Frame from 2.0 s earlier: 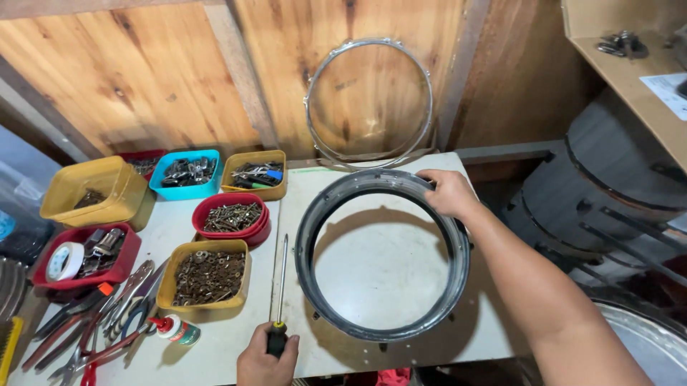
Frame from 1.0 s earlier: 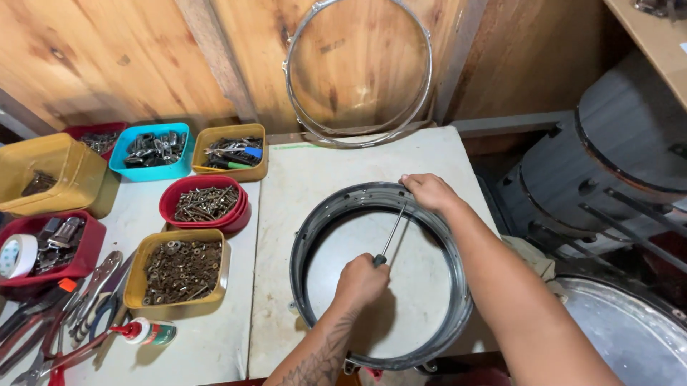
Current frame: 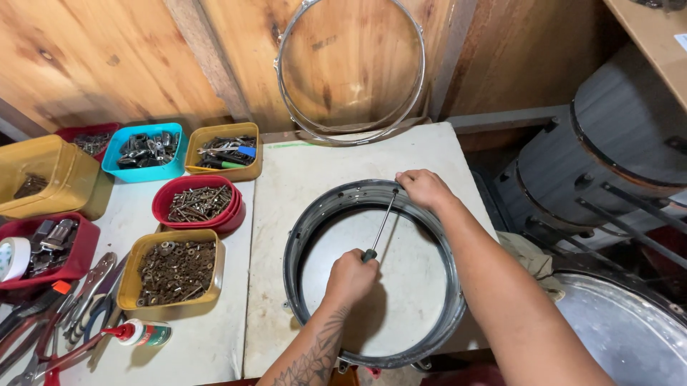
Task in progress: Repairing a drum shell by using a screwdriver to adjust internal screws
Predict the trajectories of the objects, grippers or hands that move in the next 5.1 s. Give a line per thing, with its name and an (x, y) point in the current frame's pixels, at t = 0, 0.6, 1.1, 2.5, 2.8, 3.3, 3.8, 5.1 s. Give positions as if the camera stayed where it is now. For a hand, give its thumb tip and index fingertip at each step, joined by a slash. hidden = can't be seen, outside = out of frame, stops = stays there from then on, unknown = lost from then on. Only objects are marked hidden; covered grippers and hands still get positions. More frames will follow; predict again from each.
dark gray drum shell: (375, 273) (374, 272) (375, 273) (373, 272) (375, 274) (384, 263) (377, 267) (378, 269)
screwdriver with black and yellow handle: (374, 249) (376, 248) (378, 251) (378, 252) (382, 256) (386, 258) (374, 249) (378, 245)
left hand: (374, 264)/(371, 266) (372, 255)/(380, 272) (378, 260)/(374, 275) (384, 259)/(387, 278) (395, 264)/(394, 283) (389, 276)/(382, 284) (378, 267)/(375, 272) (379, 254)/(385, 264)
right hand: (399, 174)/(399, 181) (389, 177)/(395, 181) (386, 180)/(393, 181) (385, 179)/(393, 180) (422, 188)/(431, 175) (453, 221)/(441, 198) (413, 203)/(404, 183) (410, 202)/(405, 182)

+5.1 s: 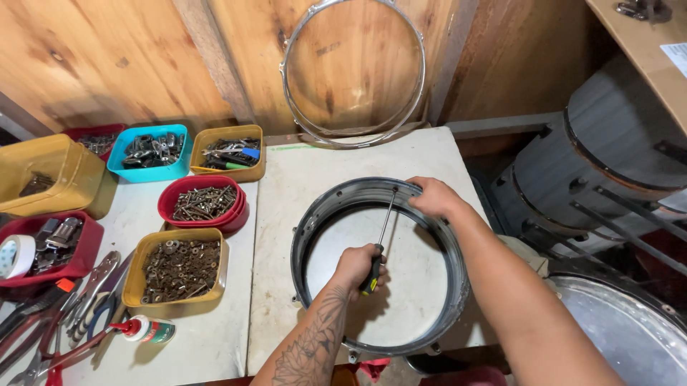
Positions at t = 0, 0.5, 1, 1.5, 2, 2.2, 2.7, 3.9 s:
right hand: (411, 202)/(405, 184) (389, 172)/(396, 181) (385, 177)/(390, 180) (386, 176)/(392, 182) (388, 176)/(393, 179) (386, 178)/(393, 182) stops

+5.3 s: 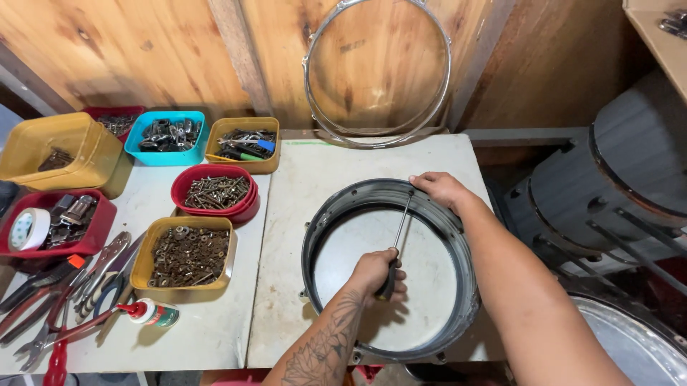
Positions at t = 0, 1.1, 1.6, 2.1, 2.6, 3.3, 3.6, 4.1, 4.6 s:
left hand: (395, 251)/(402, 267) (395, 251)/(393, 269) (394, 247)/(401, 261) (395, 252)/(390, 266) (394, 252)/(386, 266) (397, 250)/(393, 264) (400, 249)/(393, 261) (394, 261)/(383, 265) (400, 270)/(392, 283)
right hand: (403, 181)/(410, 186) (407, 178)/(414, 185) (404, 181)/(411, 186) (404, 183)/(412, 189) (410, 180)/(417, 187) (407, 182)/(415, 188) (414, 179)/(421, 185) (416, 179)/(421, 179) (476, 263)/(484, 235)

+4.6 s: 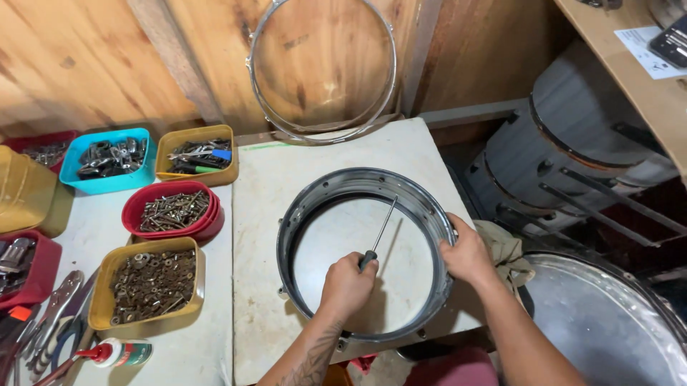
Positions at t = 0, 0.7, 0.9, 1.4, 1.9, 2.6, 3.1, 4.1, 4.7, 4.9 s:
screwdriver with black and yellow handle: (374, 250) (372, 236) (366, 237) (363, 235) (366, 232) (375, 238) stops
left hand: (373, 262)/(368, 276) (372, 248)/(365, 252) (372, 252)/(361, 253) (365, 253)/(359, 252) (367, 250)/(359, 248) (397, 255)/(388, 257) (378, 252)/(382, 257) stops
right hand: (445, 241)/(448, 213) (409, 194)/(393, 172) (402, 190)/(388, 173) (400, 192)/(394, 177) (401, 192)/(394, 177) (389, 178)/(394, 178) (372, 165)/(376, 169) stops

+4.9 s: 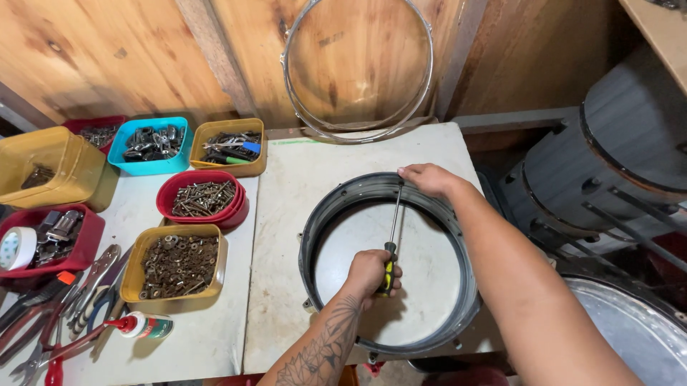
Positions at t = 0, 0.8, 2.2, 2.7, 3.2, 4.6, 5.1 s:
dark gray drum shell: (390, 264) (389, 263) (367, 270) stops
screwdriver with black and yellow handle: (392, 240) (392, 242) (376, 256) (375, 249) stops
left hand: (390, 256)/(397, 262) (392, 247)/(400, 264) (374, 258)/(371, 265) (372, 254)/(369, 266) (367, 254)/(369, 268) (375, 249)/(372, 270) (369, 253)/(363, 267)
right hand: (398, 169)/(400, 172) (397, 173)/(400, 174) (423, 208)/(419, 203) (418, 210)/(416, 209) (430, 205)/(427, 207) (431, 204)/(434, 212) (430, 204)/(435, 209)

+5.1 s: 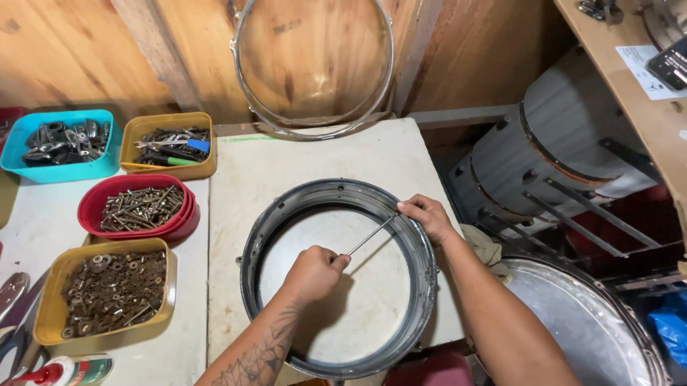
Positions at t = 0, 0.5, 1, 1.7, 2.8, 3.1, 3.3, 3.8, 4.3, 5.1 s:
left hand: (344, 261)/(337, 276) (345, 260)/(329, 274) (347, 257)/(353, 281) (350, 272)/(335, 269) (344, 267)/(339, 278) (347, 253)/(350, 275) (345, 258)/(344, 276) (345, 268)/(342, 272) (346, 261)/(338, 266) (343, 253)/(342, 271)

